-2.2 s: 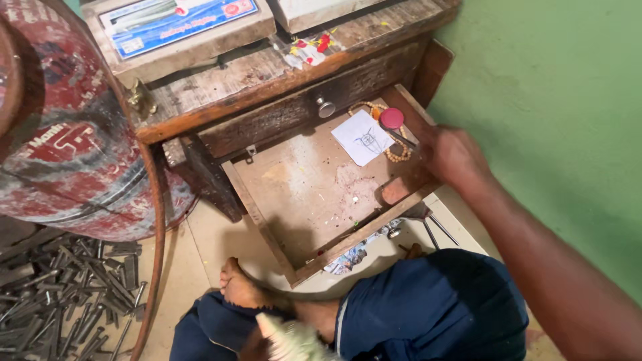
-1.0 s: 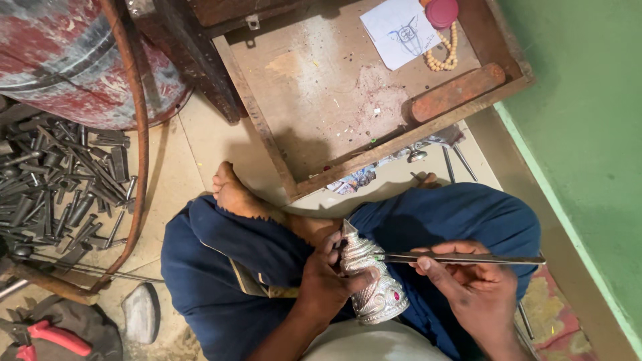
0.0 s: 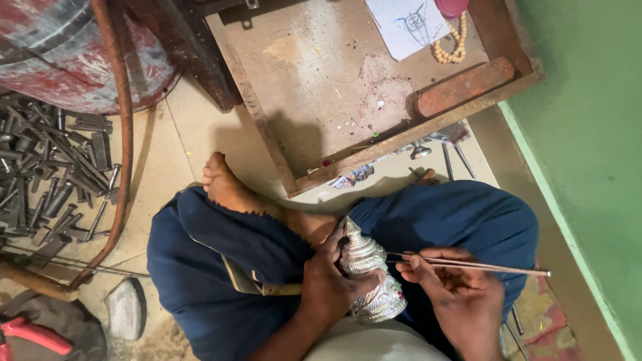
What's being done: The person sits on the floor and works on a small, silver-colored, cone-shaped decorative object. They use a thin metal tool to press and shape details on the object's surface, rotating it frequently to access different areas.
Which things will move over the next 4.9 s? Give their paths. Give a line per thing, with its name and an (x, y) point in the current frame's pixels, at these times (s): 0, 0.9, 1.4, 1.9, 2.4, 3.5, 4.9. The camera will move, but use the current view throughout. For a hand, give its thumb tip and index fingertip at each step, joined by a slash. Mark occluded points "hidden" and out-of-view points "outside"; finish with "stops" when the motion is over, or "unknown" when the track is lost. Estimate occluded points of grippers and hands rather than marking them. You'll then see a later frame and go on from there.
long metal tweezers: (466, 265) (459, 301) (464, 283) (462, 278) (482, 251) (448, 253) (455, 298)
left hand: (381, 275)/(348, 230) (375, 276)/(349, 232) (374, 280)/(343, 228) (377, 280)/(349, 231) (362, 279)/(350, 229) (361, 274)/(354, 228) (368, 280)/(346, 227)
right hand: (419, 266)/(422, 255) (408, 286)/(408, 274) (416, 278)/(413, 269) (418, 278)/(412, 269) (484, 252)/(456, 248) (407, 258)/(412, 248) (408, 284)/(416, 278)

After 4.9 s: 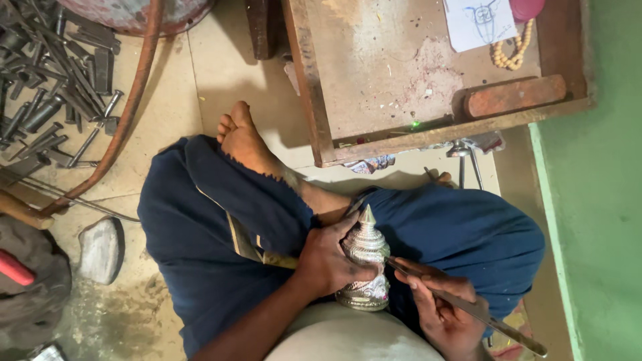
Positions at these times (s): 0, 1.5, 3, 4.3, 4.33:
long metal tweezers: (463, 305) (476, 265) (479, 260) stops
left hand: (376, 271)/(359, 214) (380, 270)/(361, 210) (376, 262)/(383, 232) (377, 266)/(372, 216) (376, 266)/(372, 215)
right hand: (417, 283)/(426, 278) (424, 265)/(440, 253) (415, 253)/(413, 254) (416, 262)/(421, 256) (416, 262)/(421, 257)

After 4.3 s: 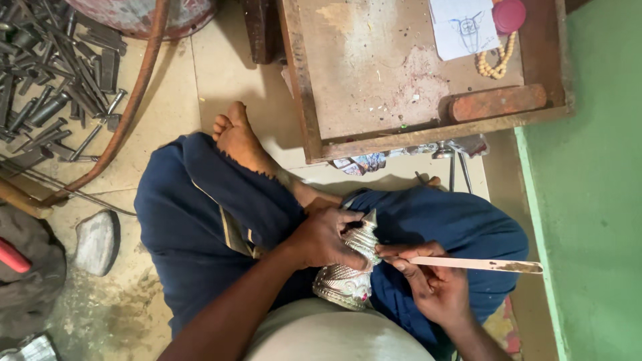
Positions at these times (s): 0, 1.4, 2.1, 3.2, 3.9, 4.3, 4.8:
silver cone-shaped ornament: (350, 266) (339, 259) stops
long metal tweezers: (459, 263) (445, 280) (432, 278) (430, 286) (428, 287) (427, 281) (422, 270)
left hand: (362, 267)/(361, 218) (350, 262)/(322, 211) (348, 262)/(320, 214) (349, 266)/(324, 216) stops
right hand: (400, 263)/(405, 258) (390, 269)/(392, 259) (377, 266)/(382, 260) (377, 270)/(382, 265) (372, 271)/(376, 265) (372, 272)/(375, 267) (376, 273)/(379, 272)

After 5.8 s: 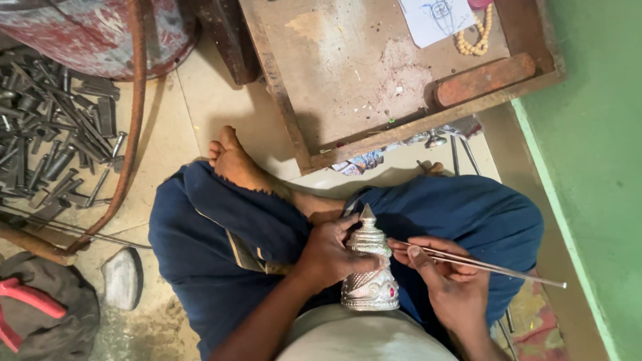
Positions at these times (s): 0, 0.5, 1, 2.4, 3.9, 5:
silver cone-shaped ornament: (369, 264) (362, 263) (331, 263) stops
long metal tweezers: (475, 264) (484, 271) (435, 274) (425, 277) (434, 261) (423, 288)
left hand: (379, 263)/(366, 219) (374, 264)/(347, 215) (345, 268)/(317, 228) (341, 270)/(314, 225) (341, 268)/(321, 229) (342, 271)/(310, 225)
right hand: (416, 250)/(412, 241) (424, 257)/(420, 249) (373, 266)/(371, 258) (363, 271)/(359, 261) (375, 266)/(365, 257) (365, 271)/(361, 263)

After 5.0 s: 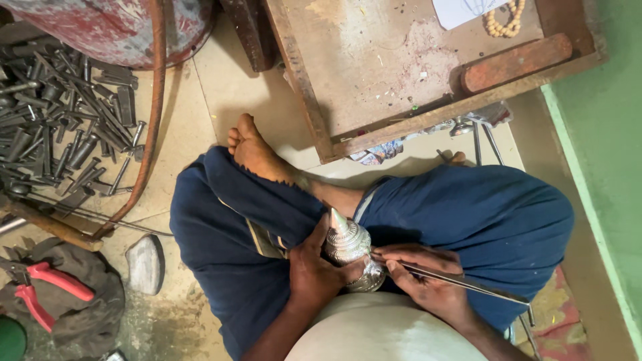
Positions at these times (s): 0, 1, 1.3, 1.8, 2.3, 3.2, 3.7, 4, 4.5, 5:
long metal tweezers: (449, 280) (450, 268) (449, 267) (445, 266) (445, 272) (446, 273) (447, 272) (446, 279) (444, 289) (445, 296)

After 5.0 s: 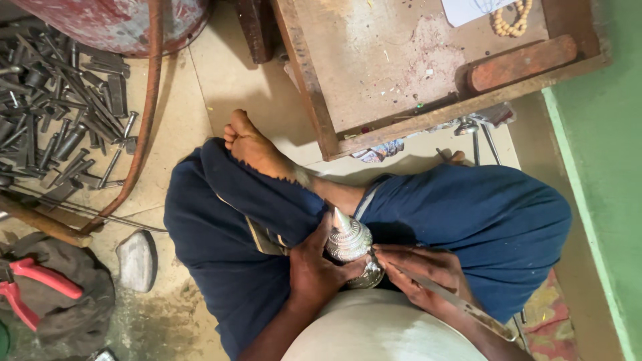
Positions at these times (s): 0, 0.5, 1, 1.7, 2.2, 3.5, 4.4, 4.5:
silver cone-shaped ornament: (353, 249) (369, 261) (376, 256) (375, 256) (378, 255) (388, 249) (422, 226) (427, 218)
long metal tweezers: (446, 296) (509, 255) (495, 245) (488, 232) (499, 244) (489, 228) (462, 232) (456, 237)
left hand: (366, 258)/(332, 211) (374, 258)/(367, 212) (383, 248)/(389, 220) (381, 250)/(387, 212) (383, 251)/(390, 212) (399, 278)/(372, 201) (413, 202)/(414, 192) (417, 193)/(417, 182)
right hand: (389, 267)/(383, 252) (432, 252)/(426, 232) (431, 247)/(424, 234) (427, 241)/(423, 228) (426, 245)/(422, 230) (438, 230)/(429, 228) (461, 270)/(472, 238) (456, 276)/(467, 244)

